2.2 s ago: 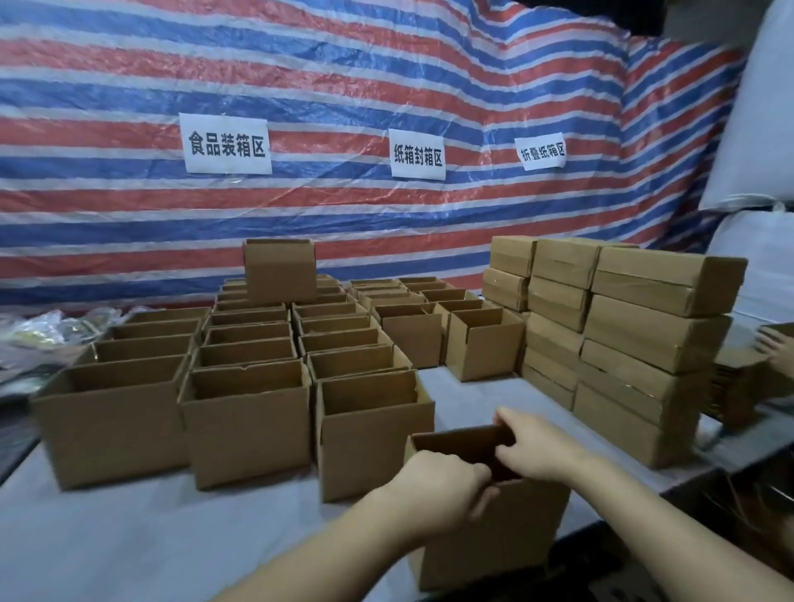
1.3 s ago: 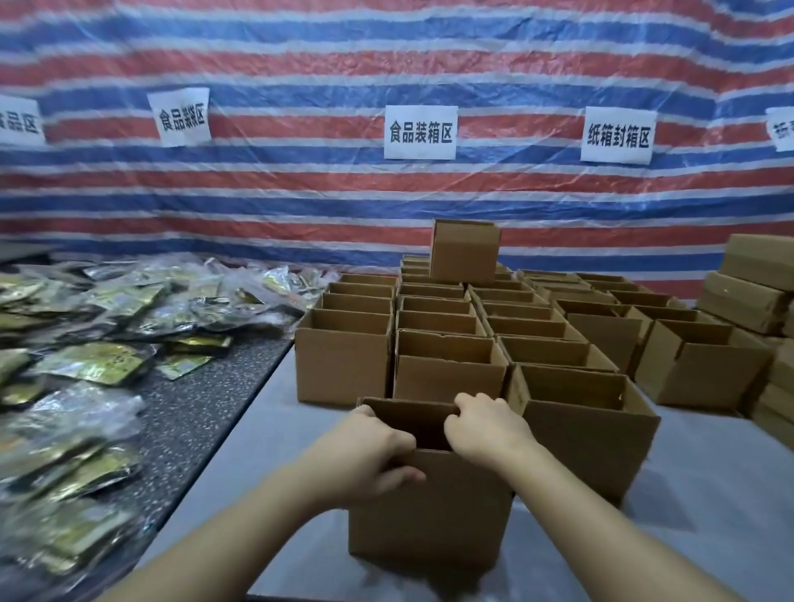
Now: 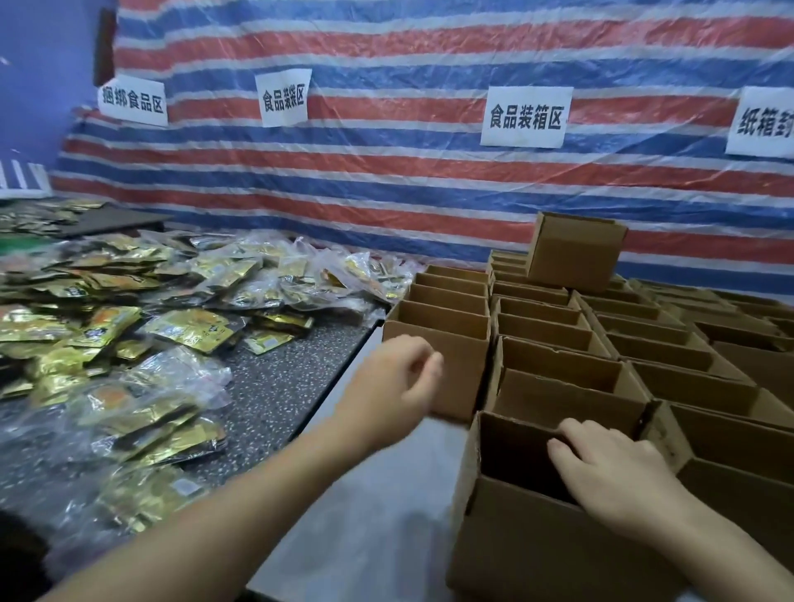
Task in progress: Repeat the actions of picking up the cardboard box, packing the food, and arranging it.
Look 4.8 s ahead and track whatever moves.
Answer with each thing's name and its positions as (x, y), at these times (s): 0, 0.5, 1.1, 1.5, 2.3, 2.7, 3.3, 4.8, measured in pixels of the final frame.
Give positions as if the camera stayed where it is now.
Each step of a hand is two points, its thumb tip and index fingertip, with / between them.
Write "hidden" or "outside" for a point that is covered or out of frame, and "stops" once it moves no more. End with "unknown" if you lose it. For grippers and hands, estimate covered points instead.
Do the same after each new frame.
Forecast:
open brown cardboard box: (564, 521) (569, 518) (572, 528) (572, 527) (585, 516) (576, 516) (570, 528) (586, 527)
clear bag of gold food packets: (149, 499) (163, 513) (266, 448) (280, 427) (699, 330) (669, 373) (535, 467) hidden
left hand: (437, 352)/(429, 372) (237, 448)/(208, 429) (309, 450)/(300, 402) (300, 435)/(298, 413) (666, 252)/(695, 255) (511, 380)/(524, 385) (470, 402)/(498, 415) (497, 384)/(509, 412)
right hand: (545, 423)/(547, 435) (542, 428)/(547, 422) (546, 432)/(550, 424) (543, 430)/(547, 428) (558, 384)/(604, 260) (595, 401)/(578, 347) (534, 500)/(527, 502) (532, 396)/(537, 415)

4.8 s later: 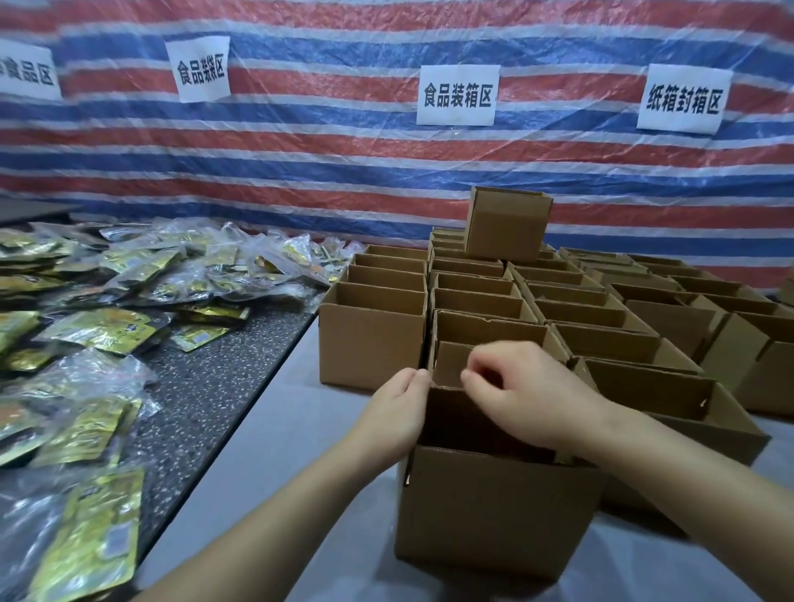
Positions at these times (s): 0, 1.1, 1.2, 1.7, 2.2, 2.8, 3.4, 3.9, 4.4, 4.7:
clear bag of gold food packets: (87, 534) (87, 553) (115, 542) (462, 381) (586, 354) (514, 391) (474, 434) (456, 454) (457, 448) hidden
left hand: (423, 363)/(437, 390) (168, 512)/(131, 470) (193, 503)/(162, 466) (475, 294)/(452, 259) (522, 256)/(498, 259) (423, 382)/(442, 390) (412, 377)/(437, 390) stops
right hand: (452, 373)/(457, 390) (459, 406)/(468, 405) (459, 403)/(469, 404) (477, 352)/(468, 352) (512, 345)/(497, 301) (503, 398)/(473, 362) (448, 484)/(431, 467) (486, 497)/(484, 500) (434, 470)/(432, 480) (497, 388)/(493, 380)

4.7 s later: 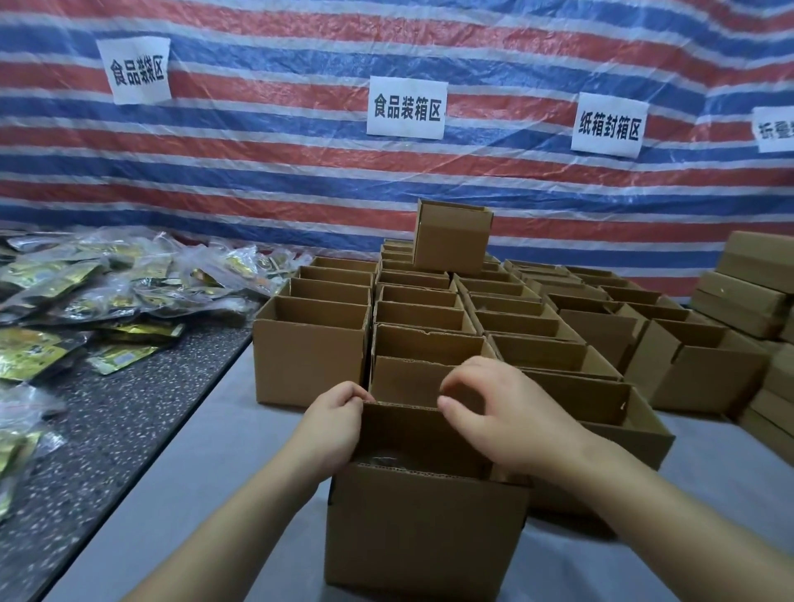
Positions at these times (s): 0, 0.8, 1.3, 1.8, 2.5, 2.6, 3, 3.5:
open brown cardboard box: (424, 506) (444, 267) (475, 217) (459, 244) stops
left hand: (349, 391)/(374, 404) (352, 135)/(366, 183) (448, 147)/(437, 168) (439, 190)/(427, 211) (437, 194)/(421, 215) (436, 196)/(417, 206) (545, 261)/(543, 273) (656, 320)/(651, 319)
right hand: (429, 397)/(427, 389) (520, 201)/(514, 197) (520, 168)/(515, 184) (494, 202)/(494, 216) (510, 199)/(503, 217) (524, 206)/(514, 221) (547, 272)/(538, 281) (671, 334)/(686, 328)

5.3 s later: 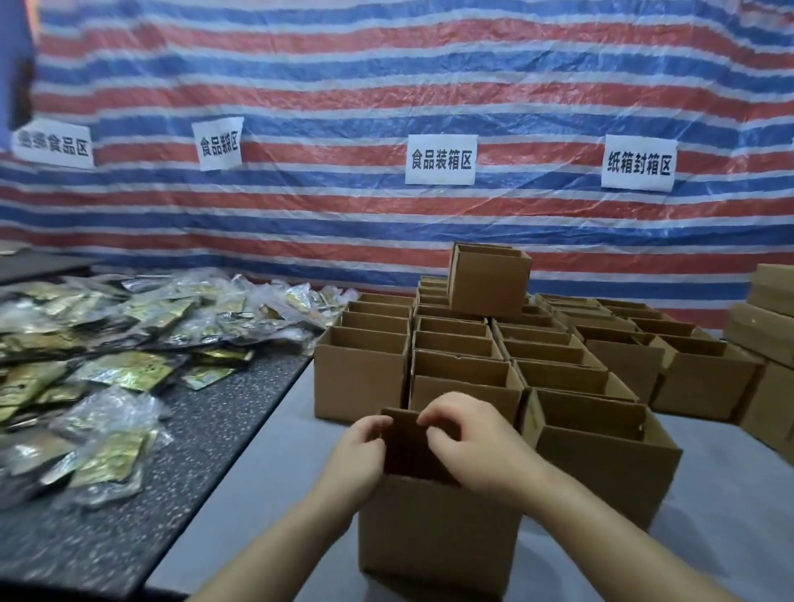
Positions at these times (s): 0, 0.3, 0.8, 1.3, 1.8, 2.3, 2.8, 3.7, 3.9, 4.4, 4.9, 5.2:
open brown cardboard box: (440, 509) (430, 482) (430, 479) (421, 438) hidden hidden hidden (445, 444) (450, 467) (446, 450) (442, 445) (444, 442)
clear bag of gold food packets: hidden hidden hidden (247, 327) (247, 327) (274, 321) (324, 280) (473, 371) (417, 430) (416, 463) hidden hidden
left hand: (375, 440)/(394, 420) (372, 428)/(384, 398) (379, 424)/(385, 393) (367, 365)/(384, 373) (283, 342)/(285, 340) (276, 328)/(279, 327) (334, 230)/(330, 232) (398, 390)/(401, 398) (390, 401)/(403, 415) (390, 396)/(398, 418) (392, 395)/(400, 420) (393, 394)/(405, 414)
right hand: (411, 418)/(396, 411) (425, 427)/(434, 393) (428, 423)/(438, 388) (419, 400)/(425, 371) (377, 340)/(373, 329) (376, 332)/(373, 326) (332, 283)/(367, 275) (450, 363)/(448, 339) (427, 435)/(417, 430) (436, 476)/(425, 475) unknown

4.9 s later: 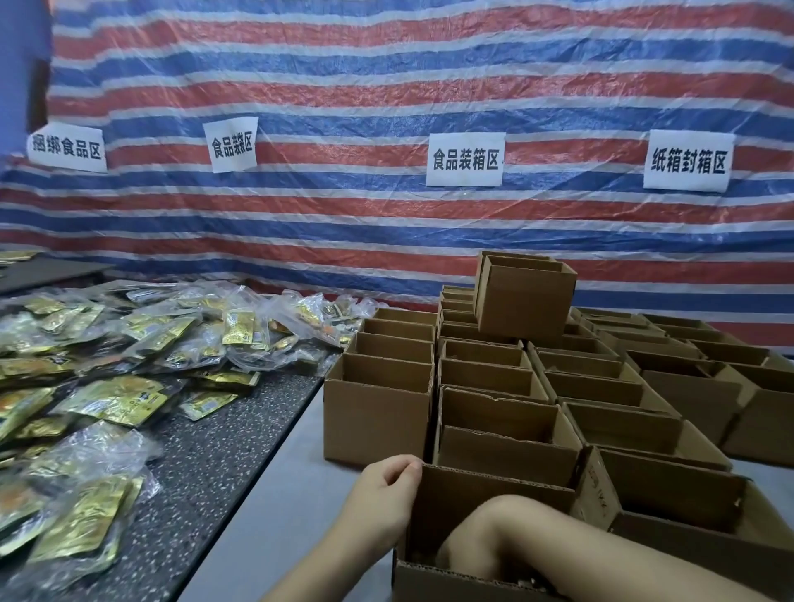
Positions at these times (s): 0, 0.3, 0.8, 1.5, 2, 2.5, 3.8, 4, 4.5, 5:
open brown cardboard box: (486, 546) (489, 542) (466, 509) hidden hidden hidden (513, 529) stops
clear bag of gold food packets: (239, 326) (239, 326) (239, 326) (239, 326) (256, 340) (261, 393) (333, 414) (342, 391) (475, 390) (546, 408)
left hand: (416, 458)/(426, 491) (417, 455)/(434, 486) (390, 412)/(398, 449) (291, 362)/(277, 342) (264, 365)/(269, 367) (260, 399)/(258, 395) (322, 291)/(314, 304) (333, 272)/(325, 303) (417, 307)/(439, 300) (493, 340)/(497, 346)

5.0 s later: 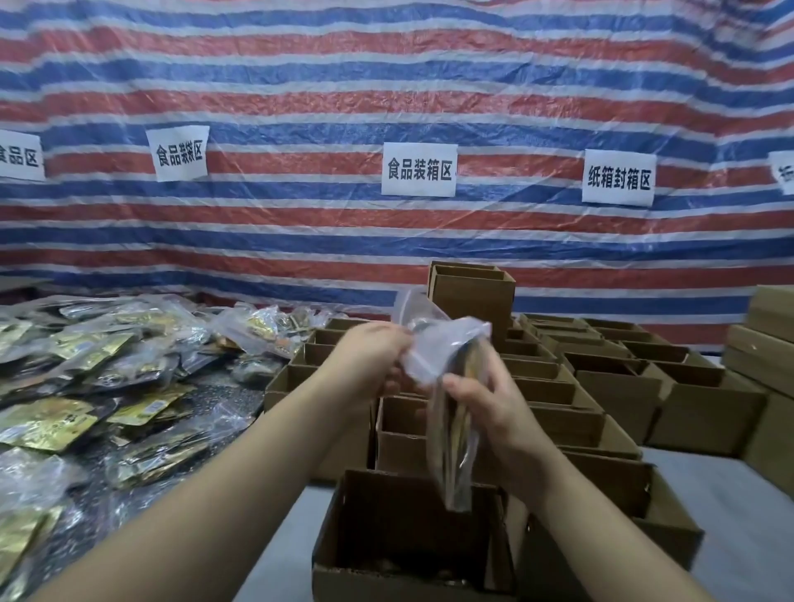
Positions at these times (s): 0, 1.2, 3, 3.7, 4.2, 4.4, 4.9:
open brown cardboard box: (416, 546) (417, 558) (420, 495) (490, 302) (479, 318) (476, 319) (471, 322)
left hand: (415, 337)/(421, 343) (359, 461)/(368, 498) (358, 403)/(374, 379) (451, 259)/(460, 268) (447, 278)/(455, 286) (443, 277)/(453, 286) (427, 262)/(426, 282)
right hand: (433, 384)/(440, 325) (397, 591)/(361, 571) (487, 418)/(501, 373) (535, 245)/(522, 261) (516, 267)/(502, 281) (510, 265)/(498, 278) (523, 266)/(514, 281)

